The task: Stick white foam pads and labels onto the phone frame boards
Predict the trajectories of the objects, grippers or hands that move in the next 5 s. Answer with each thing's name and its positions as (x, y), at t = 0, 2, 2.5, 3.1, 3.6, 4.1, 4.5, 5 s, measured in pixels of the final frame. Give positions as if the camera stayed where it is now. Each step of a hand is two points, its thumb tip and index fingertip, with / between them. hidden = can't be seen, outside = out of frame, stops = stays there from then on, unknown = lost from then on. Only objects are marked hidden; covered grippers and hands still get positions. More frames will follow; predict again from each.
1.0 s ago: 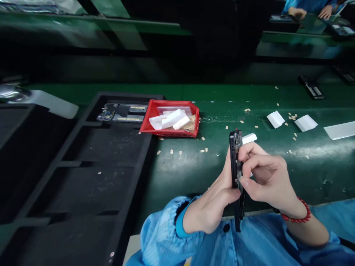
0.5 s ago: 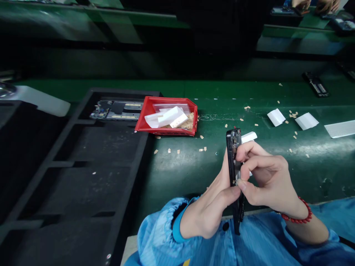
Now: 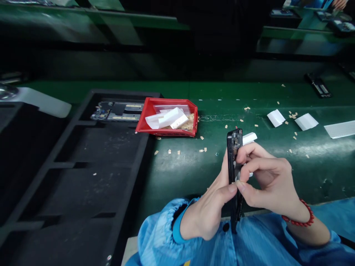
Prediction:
black phone frame board: (235, 177) (227, 174) (228, 171) (227, 160) (219, 157) (245, 82) (258, 82) (258, 82)
black phone frame board: (117, 111) (117, 111) (117, 111) (117, 111) (117, 111) (117, 111) (111, 109) (66, 81)
right hand: (233, 184)/(240, 190) (243, 184)/(230, 196) (235, 190)/(228, 193) (230, 184)/(231, 185) (236, 180)/(231, 149) (242, 71)/(241, 68) (117, 106)/(119, 98) (95, 97)/(83, 72)

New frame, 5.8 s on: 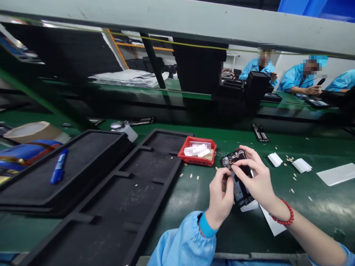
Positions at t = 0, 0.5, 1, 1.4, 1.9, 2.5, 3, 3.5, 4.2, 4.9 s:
black phone frame board: (239, 177) (231, 182) (231, 181) (231, 180) (227, 185) stops
left hand: (229, 175)/(231, 175) (223, 175)/(227, 177) (220, 172)/(227, 173) (219, 174)/(227, 171) (210, 163)/(207, 160) (210, 165)/(206, 160) (220, 177)/(214, 166) (219, 178)/(214, 166) (224, 177)/(215, 164) (225, 177)/(214, 164)
right hand: (234, 166)/(233, 168) (229, 169)/(229, 169) (228, 173)/(223, 171) (226, 168)/(224, 171) (215, 139)/(217, 143) (213, 145)/(218, 148) (229, 178)/(229, 181) (231, 176)/(229, 180) (230, 177)/(229, 178) (230, 180)/(228, 178)

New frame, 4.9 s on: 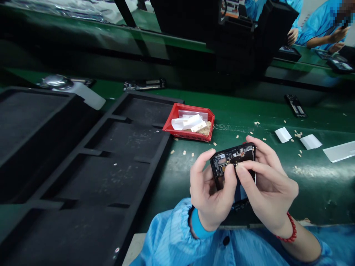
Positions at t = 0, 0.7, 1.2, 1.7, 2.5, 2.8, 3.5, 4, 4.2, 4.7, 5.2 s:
black phone frame board: (234, 176) (235, 177) (236, 181) (238, 181) (239, 182) (238, 181) (242, 178) (236, 179) (231, 180) (239, 190) (247, 195)
white printed label sheet: hidden hidden hidden (251, 180) (270, 185) (268, 182) (268, 183) (266, 178) (269, 178) (275, 186) (275, 186)
left hand: (230, 166)/(215, 150) (230, 165)/(216, 150) (227, 163)/(228, 144) unknown
right hand: (238, 170)/(236, 170) (240, 171)/(239, 166) (238, 158)/(242, 161) (250, 180)/(242, 165) (260, 168)/(255, 170) (262, 168)/(256, 170) (261, 168)/(259, 170) (265, 171)/(265, 175) (271, 167)/(270, 171) (254, 147)/(247, 147) (264, 158)/(264, 167)

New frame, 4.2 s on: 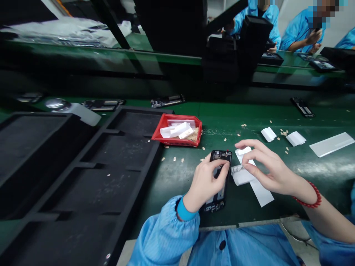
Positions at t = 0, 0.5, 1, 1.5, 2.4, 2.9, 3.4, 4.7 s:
black phone frame board: (216, 181) (220, 190) (228, 194) (240, 235) (245, 228) (244, 225) (240, 224) (229, 201)
left hand: (225, 164)/(229, 165) (222, 169)/(226, 149) (227, 170)/(218, 143) (217, 198)/(246, 195) (248, 216)/(247, 166) (249, 223)/(243, 167) (241, 215)/(241, 164) (222, 225)/(223, 179)
right hand: (246, 164)/(244, 168) (227, 147)/(222, 147) (231, 156)/(233, 164) (238, 188)/(247, 202) (257, 217)/(273, 241) (256, 219)/(272, 240) (247, 210)/(259, 226) (239, 215)/(235, 227)

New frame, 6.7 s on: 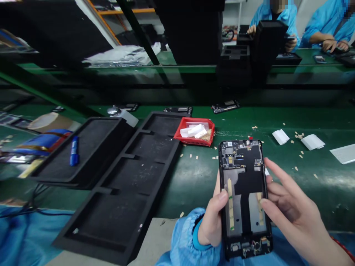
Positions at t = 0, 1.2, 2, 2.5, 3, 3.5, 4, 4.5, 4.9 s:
black phone frame board: (245, 198) (266, 116) (287, 112) stops
black phone frame board: (225, 106) (225, 106) (226, 98) (261, 207) outside outside (276, 242) (266, 231) (242, 212)
left hand: (227, 184)/(240, 158) (214, 139)/(218, 130) (211, 142)/(217, 138) (234, 185)/(222, 168) (248, 229)/(256, 226) (246, 220)/(255, 227) (246, 218)/(256, 233) (242, 215)/(252, 225) (232, 199)/(239, 205)
right hand: (262, 202)/(265, 162) (270, 112)/(270, 111) (231, 106)/(233, 98) (251, 185)/(258, 173) (255, 220)/(250, 224) (257, 213)/(252, 217) (254, 214)/(252, 219) (252, 211)/(252, 216) (245, 191)/(237, 197)

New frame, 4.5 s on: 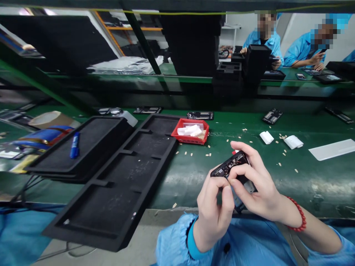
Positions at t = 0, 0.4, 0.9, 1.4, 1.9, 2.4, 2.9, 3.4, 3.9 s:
black phone frame board: (235, 181) (218, 171) (197, 164) (191, 165) (198, 171) (182, 183) (200, 170) (214, 178) (216, 178)
left hand: (224, 185)/(231, 191) (217, 176)/(222, 180) (203, 170)/(208, 174) (200, 175)/(205, 173) (185, 173)/(192, 180) (180, 173)/(171, 163) (206, 171)/(192, 152) (211, 178)/(194, 159) (212, 178)/(194, 160)
right hand: (231, 181)/(230, 182) (227, 169)/(220, 172) (213, 159)/(206, 160) (204, 168)/(202, 168) (214, 144)/(214, 149) (194, 127)/(193, 130) (219, 166)/(218, 167) (221, 174)/(220, 177) (222, 173)/(220, 178)

